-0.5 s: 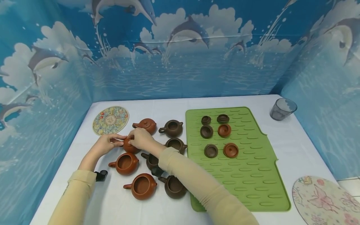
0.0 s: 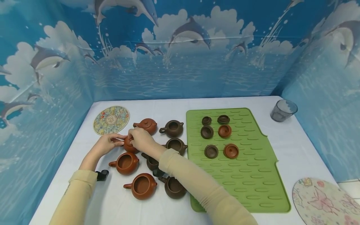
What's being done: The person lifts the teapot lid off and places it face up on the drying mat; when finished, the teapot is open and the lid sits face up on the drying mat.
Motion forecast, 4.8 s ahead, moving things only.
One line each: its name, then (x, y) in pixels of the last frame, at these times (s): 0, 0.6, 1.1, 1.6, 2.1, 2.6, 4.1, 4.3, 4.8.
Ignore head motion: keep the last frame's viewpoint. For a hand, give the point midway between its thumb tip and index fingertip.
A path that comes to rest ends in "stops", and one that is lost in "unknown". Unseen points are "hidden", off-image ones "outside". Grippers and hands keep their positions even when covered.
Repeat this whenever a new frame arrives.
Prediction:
red clay teapot lid: (131, 139) (138, 136) (171, 142) (206, 139) (239, 119) (240, 120) hidden (240, 121) (240, 121)
left hand: (130, 140) (131, 140) (131, 140) (131, 140) (131, 140) (131, 140) (129, 129) (134, 122) (146, 122)
right hand: (136, 140) (145, 134) (178, 139) (216, 135) (249, 115) (249, 116) (235, 108) (211, 106) (159, 117)

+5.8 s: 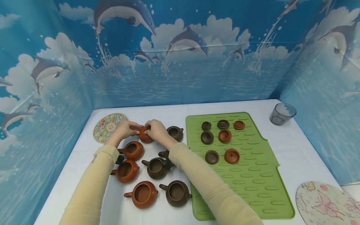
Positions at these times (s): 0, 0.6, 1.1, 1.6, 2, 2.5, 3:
red clay teapot lid: (146, 131) (146, 129) (174, 123) (228, 132) (245, 136) (246, 142) (246, 142)
right hand: (150, 130) (151, 128) (181, 120) (236, 129) (254, 131) (253, 137) (253, 137)

